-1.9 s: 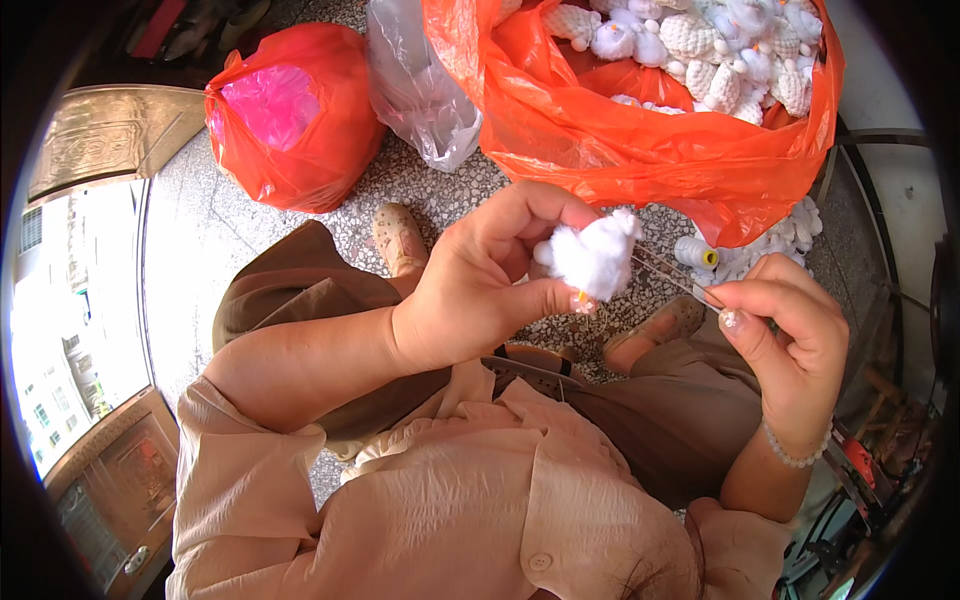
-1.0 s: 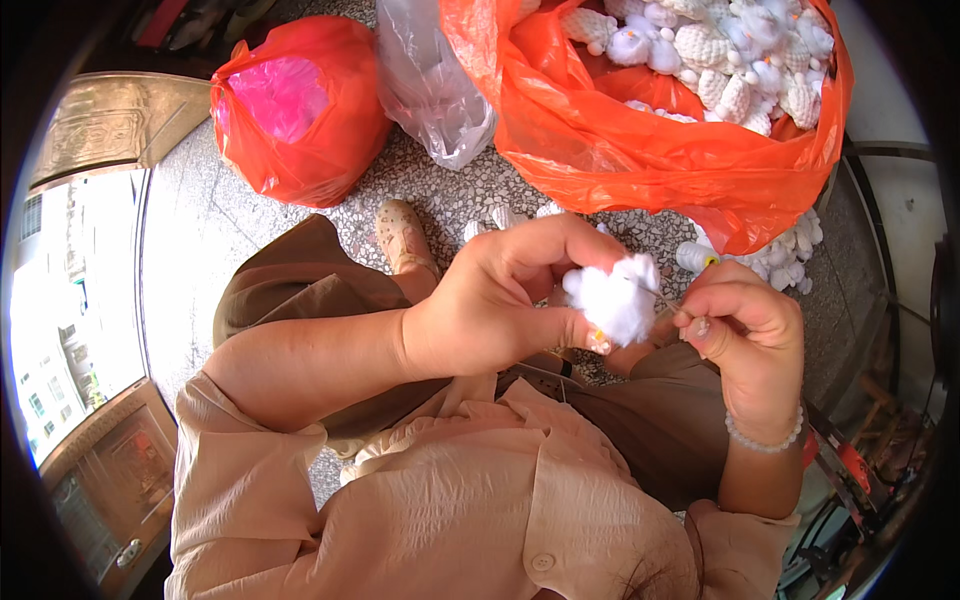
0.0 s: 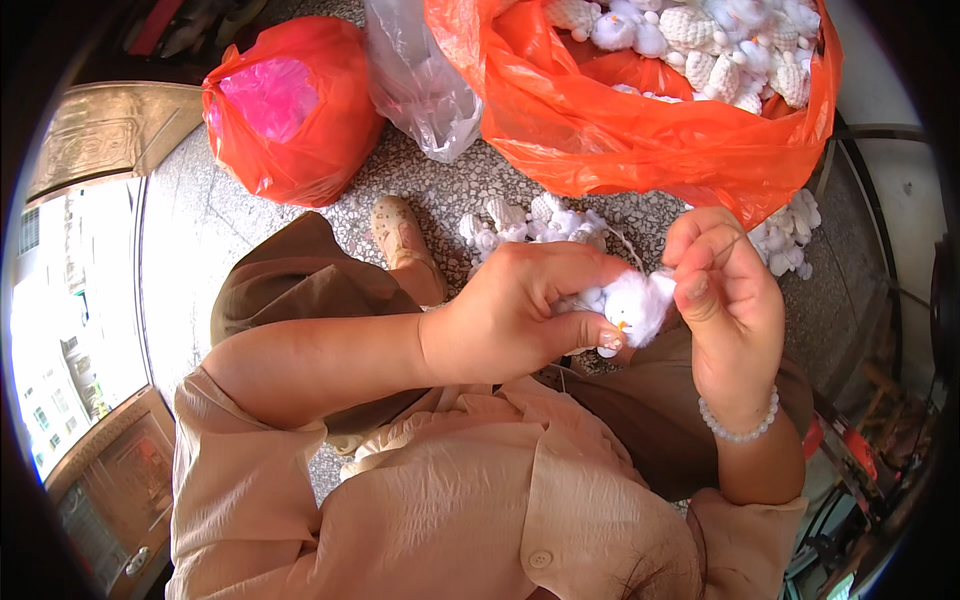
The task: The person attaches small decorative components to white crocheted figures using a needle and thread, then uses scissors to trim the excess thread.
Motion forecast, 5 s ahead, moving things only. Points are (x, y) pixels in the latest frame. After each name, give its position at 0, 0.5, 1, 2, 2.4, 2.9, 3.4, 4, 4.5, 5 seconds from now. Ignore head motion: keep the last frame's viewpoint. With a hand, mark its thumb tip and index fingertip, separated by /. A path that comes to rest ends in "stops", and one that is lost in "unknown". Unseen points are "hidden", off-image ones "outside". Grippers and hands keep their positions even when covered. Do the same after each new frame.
white crocheted figure: (633, 306) (550, 256) hidden hidden hidden hidden hidden hidden hidden hidden
white crocheted figure: hidden hidden hidden (702, 251) (627, 278) (606, 246) (604, 252) (605, 253) (612, 262) (622, 255)
long sewing needle: hidden hidden hidden hidden hidden (669, 250) (663, 257) (663, 259) (635, 231) (653, 229)
white thread: hidden (722, 290) (742, 298) hidden hidden (674, 259) (664, 262) (669, 282) (637, 312) (663, 300)
left hand: (605, 349)/(627, 291) (537, 268)/(525, 253) (715, 207)/(698, 203) (670, 296)/(655, 259) (618, 337)/(644, 257) (595, 258)/(592, 205) (589, 259)/(596, 227) (592, 259)/(596, 228) (596, 295)/(610, 223) (611, 318)/(628, 214)

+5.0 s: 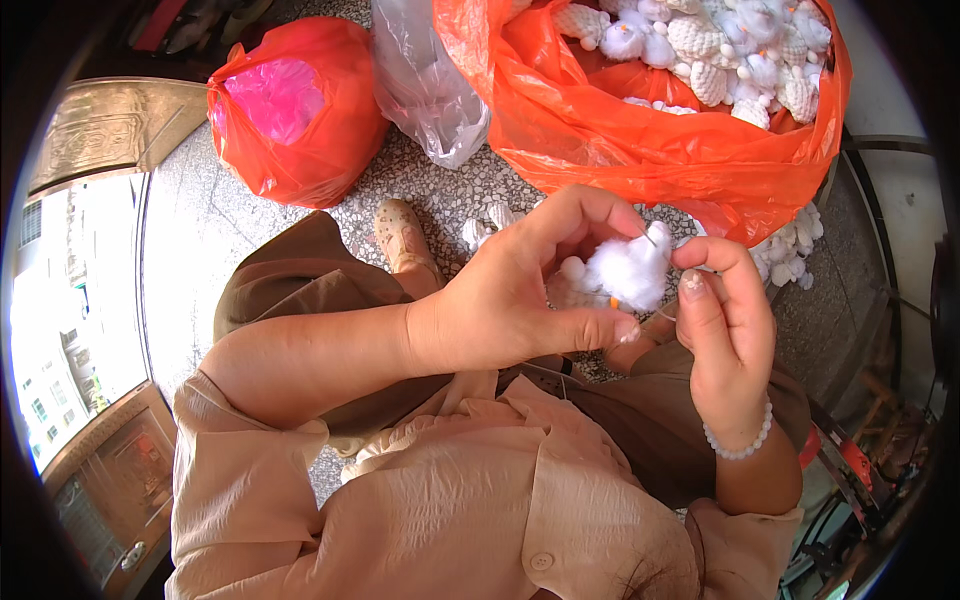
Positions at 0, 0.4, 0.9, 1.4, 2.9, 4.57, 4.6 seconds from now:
white crocheted figure: (626, 270) (606, 253) (592, 242) (590, 240) (592, 259) (606, 267) (606, 265)
long sewing needle: (657, 244) (642, 249) (645, 247) (651, 254) (657, 275) (654, 249) (654, 248)
white thread: (665, 315) (660, 292) (657, 292) (659, 293) (659, 317) hidden hidden
left hand: (613, 332)/(633, 230) (599, 294)/(606, 229) (595, 279)/(605, 217) (597, 285)/(605, 213) (591, 302)/(616, 227) (611, 291)/(620, 229) (611, 288)/(620, 228)
right hand: (688, 280)/(678, 259) (687, 286)/(673, 257) (693, 295)/(669, 257) (699, 299)/(677, 262) (694, 301)/(666, 279) (681, 258)/(670, 240) (677, 261)/(669, 243)

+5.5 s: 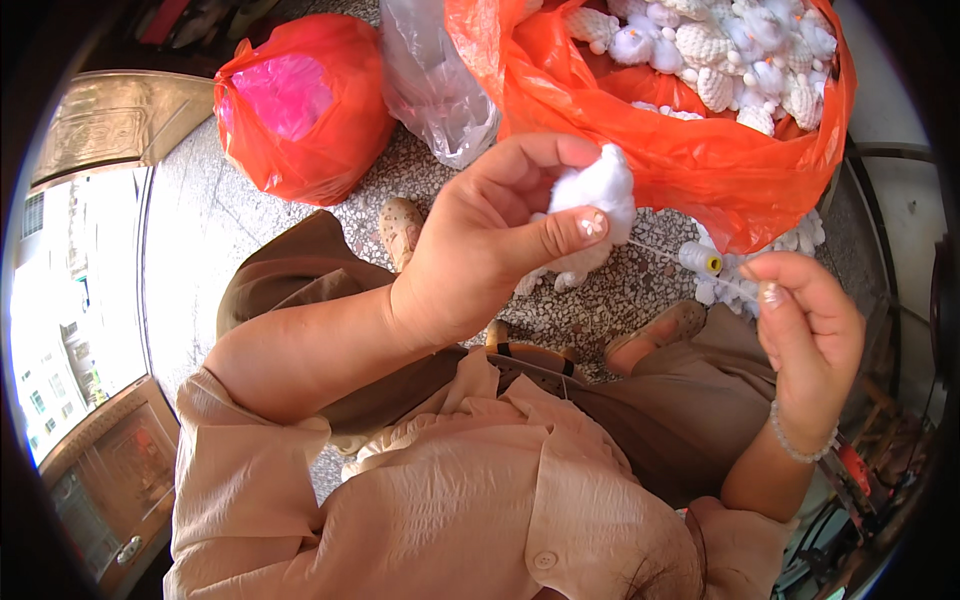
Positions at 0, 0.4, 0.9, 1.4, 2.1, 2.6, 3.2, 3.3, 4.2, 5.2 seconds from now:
white crocheted figure: (593, 198) (602, 220) (593, 229) (595, 236) (591, 234) (587, 237) (610, 287) (615, 280) (612, 309) (586, 315)
long sewing needle: (732, 282) (705, 271) (700, 273) (703, 280) (685, 262) (668, 263) (623, 263) (627, 260) (625, 262) (865, 260)
white thread: (670, 256) (674, 271) (669, 268) (672, 270) (673, 294) (668, 293) hidden hidden (605, 236) (704, 271)
left hand: (595, 223)/(592, 154) (612, 262)/(610, 179) (600, 274)/(590, 202) (586, 278)/(594, 208) (609, 284)/(605, 202) (602, 280)/(602, 220) (609, 325)/(634, 267) (614, 319)/(640, 262) (615, 327)/(631, 289) (606, 293)/(608, 273)
right hand: (770, 288)/(753, 272) (748, 295)/(726, 281) (746, 299)/(726, 285) (747, 304)/(727, 290) (737, 287)/(713, 268) (729, 288)/(705, 269) (639, 292)/(649, 242) (645, 282)/(647, 237) (641, 276)/(643, 259) (896, 271)/(872, 206)

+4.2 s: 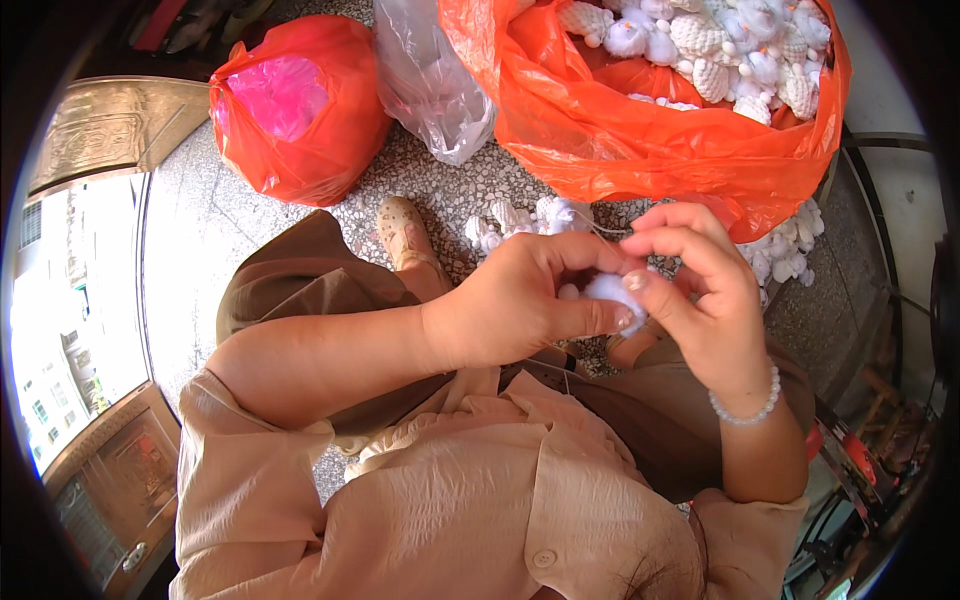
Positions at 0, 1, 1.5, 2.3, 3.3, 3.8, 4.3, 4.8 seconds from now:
white crocheted figure: (612, 301) (586, 308) (573, 252) (561, 238) (543, 218) hidden hidden hidden
long sewing needle: (624, 253) (865, 245) hidden hidden hidden hidden hidden hidden
white thread: (603, 228) (704, 261) (745, 261) (743, 284) (675, 266) (622, 255) (654, 255) (459, 228)
left hand: (616, 319)/(631, 281) (606, 285)/(608, 266) (558, 260)/(556, 243) (545, 241)/(543, 232) (507, 276)/(505, 273) (605, 277)/(608, 286) (460, 253)/(524, 230) (365, 235)/(401, 224)
right hand: (640, 267)/(642, 250) (896, 256)/(870, 191) unknown

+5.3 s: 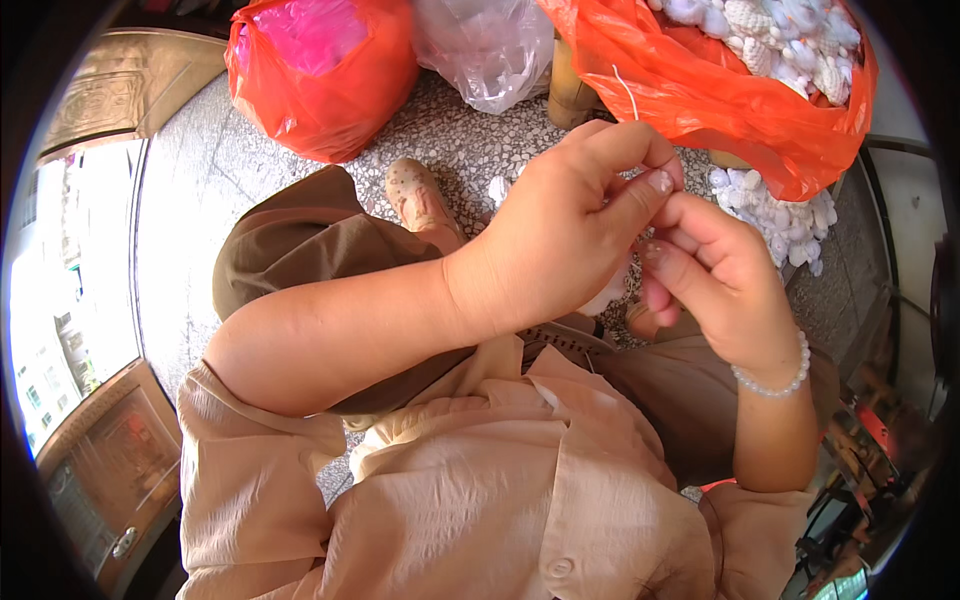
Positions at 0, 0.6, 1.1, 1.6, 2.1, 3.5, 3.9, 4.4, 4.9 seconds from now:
white crocheted figure: (603, 289) (538, 284) (530, 289) (559, 329) hidden (545, 308) (546, 310) (532, 316) (554, 320)
white thread: (629, 96) (672, 234) (673, 232) (624, 264) (633, 255) (635, 259) (643, 256) (631, 264) (624, 259)
left hand: (669, 178)/(668, 187) (607, 220)/(607, 230) (583, 231)/(594, 211) (601, 291)/(646, 198) (587, 282)/(653, 169) (609, 251)/(618, 269) (608, 262)/(615, 276) (615, 274)/(619, 286) (622, 266)/(628, 273)
right hand: (646, 263)/(621, 233) (756, 213)/(744, 217) (783, 215)/(776, 211) (665, 252)/(631, 206) (638, 241)/(623, 255) (666, 224)/(644, 232) (678, 210)/(652, 213) (650, 240)/(631, 232) (639, 244)/(641, 243)

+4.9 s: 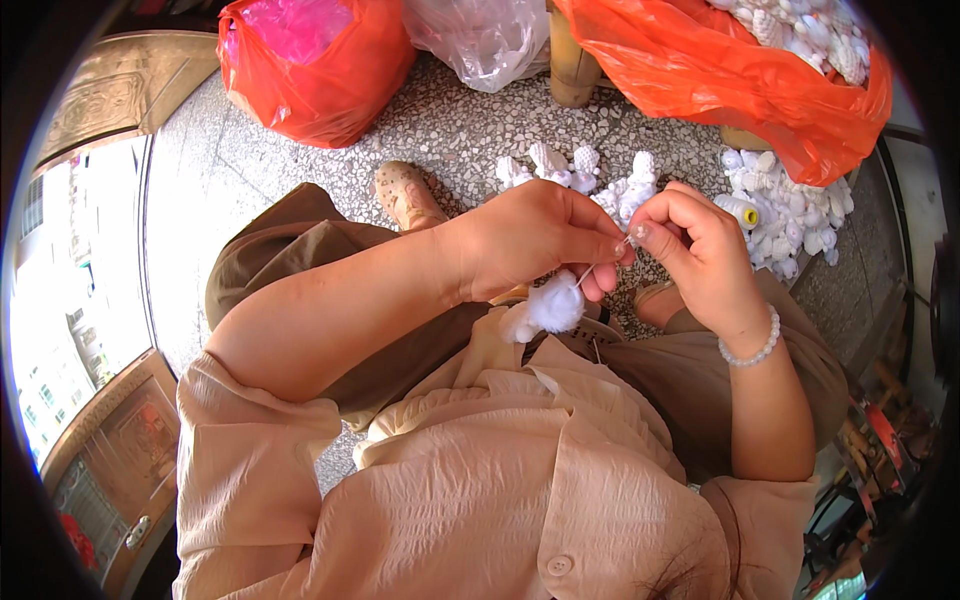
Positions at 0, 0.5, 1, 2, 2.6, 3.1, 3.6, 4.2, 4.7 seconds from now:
white crocheted figure: (547, 307) (529, 288) (511, 281) (525, 271) (510, 255) (498, 241) (508, 224) (544, 204) (592, 197)
white thread: (624, 243) (635, 220) hidden hidden hidden (571, 176) (585, 123) (607, 127) (638, 130)
teal-handled scissors: hidden hidden hidden hidden hidden (793, 187) (642, 264) (667, 236) (683, 231)
left hand: (620, 251)/(628, 258) (614, 228)/(617, 247) (607, 230)/(605, 237) (623, 222)/(616, 229) (606, 228)/(597, 236) (582, 163)/(586, 175) (562, 125)/(579, 142) (583, 138)/(594, 158) (611, 142)/(622, 165)
right hand: (640, 227)/(642, 226) (677, 199)/(653, 171) (839, 152)/(827, 128) unknown

